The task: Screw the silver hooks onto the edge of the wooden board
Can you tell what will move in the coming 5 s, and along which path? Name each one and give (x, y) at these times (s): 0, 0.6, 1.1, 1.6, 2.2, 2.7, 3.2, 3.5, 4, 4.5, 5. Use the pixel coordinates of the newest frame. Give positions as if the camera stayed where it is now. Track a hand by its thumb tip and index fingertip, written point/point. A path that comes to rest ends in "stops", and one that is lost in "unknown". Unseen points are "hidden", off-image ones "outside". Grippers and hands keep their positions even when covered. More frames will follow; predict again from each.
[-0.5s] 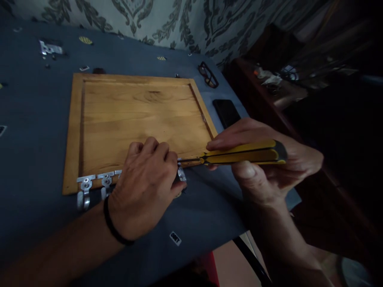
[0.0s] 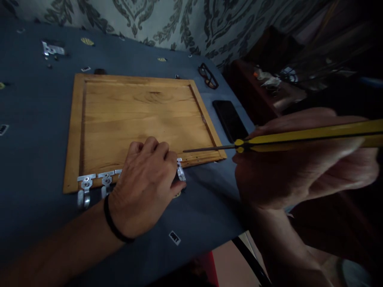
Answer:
yellow and black screwdriver: (287, 140) (234, 146) (231, 152) (271, 143) (231, 145) (228, 150) (272, 144) (244, 143) (231, 149) (225, 147) (243, 146)
right hand: (269, 147)/(260, 129) (224, 144)/(217, 144) (222, 169)/(215, 141) (242, 141)/(240, 142) (217, 148)/(223, 144) (210, 162)/(207, 142) (268, 142)/(240, 145) (229, 144)/(225, 147) (204, 152)/(213, 151) (206, 160)/(204, 141) (222, 149)/(226, 146)

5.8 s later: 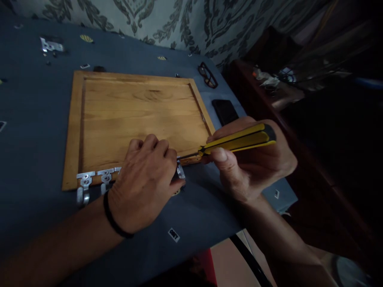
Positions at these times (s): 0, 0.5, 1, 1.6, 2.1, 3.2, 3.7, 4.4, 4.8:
yellow and black screwdriver: (230, 143) (230, 147) (231, 144) (231, 141) (226, 136) (260, 136) (230, 140) (230, 144) (229, 138)
right hand: (207, 146)/(217, 147) (205, 153)/(203, 148) unknown

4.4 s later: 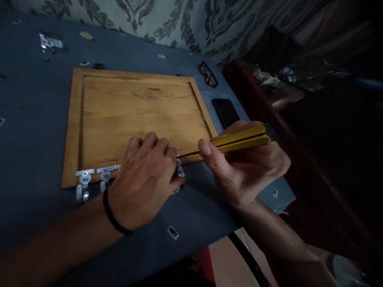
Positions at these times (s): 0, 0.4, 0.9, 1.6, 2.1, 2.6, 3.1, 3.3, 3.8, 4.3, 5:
yellow and black screwdriver: (230, 142) (230, 136) (229, 138) (235, 132) (232, 120) (226, 119) (222, 116) stops
left hand: (179, 172)/(173, 159) (178, 174)/(172, 162) (179, 175)/(171, 161) (251, 138)/(240, 142) (244, 129)/(219, 138) (233, 126)/(213, 136) (232, 129)/(209, 130) (231, 130)/(212, 130) (225, 129)/(207, 129) (230, 127)/(204, 129) (230, 128)/(209, 129)
right hand: (192, 139)/(215, 153) (191, 140)/(215, 152) (192, 139)/(214, 147) (200, 140)/(217, 154) (190, 174)/(200, 164) (164, 188)/(166, 177) (166, 185)/(167, 179) (166, 184)/(167, 179) (162, 184)/(168, 171) (165, 183)/(166, 171) (188, 164)/(187, 168)

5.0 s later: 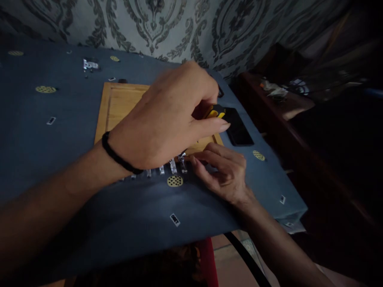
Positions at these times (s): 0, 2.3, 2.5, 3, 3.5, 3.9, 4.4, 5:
yellow and black screwdriver: (214, 114) (205, 122) (209, 124) (212, 124) (208, 121) (209, 125) (207, 108) (210, 119)
left hand: (221, 124)/(205, 125) (229, 113)/(200, 123) (228, 117)/(203, 123) (225, 119)/(204, 126) (214, 122)/(212, 108) (212, 122)/(215, 119) (205, 106)/(205, 97) (224, 116)/(212, 108)
right hand: (191, 157)/(190, 161) (181, 172)/(185, 162) (181, 172)/(184, 161) (180, 172)/(183, 159) (181, 173)/(183, 158) (181, 173)/(184, 160) (182, 173)/(181, 155) (180, 173)/(182, 158)

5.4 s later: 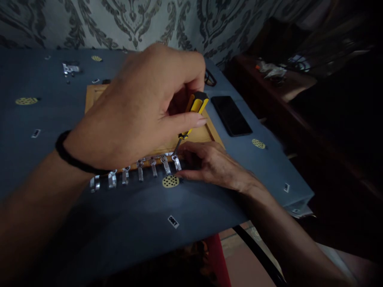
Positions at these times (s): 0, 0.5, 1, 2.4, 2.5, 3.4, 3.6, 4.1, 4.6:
yellow and black screwdriver: (192, 117) (191, 116) (190, 114) (192, 104) (192, 106) (190, 117) stops
left hand: (200, 118)/(193, 106) (197, 115)/(205, 102) (209, 109)/(200, 100) (194, 101)/(197, 93) unknown

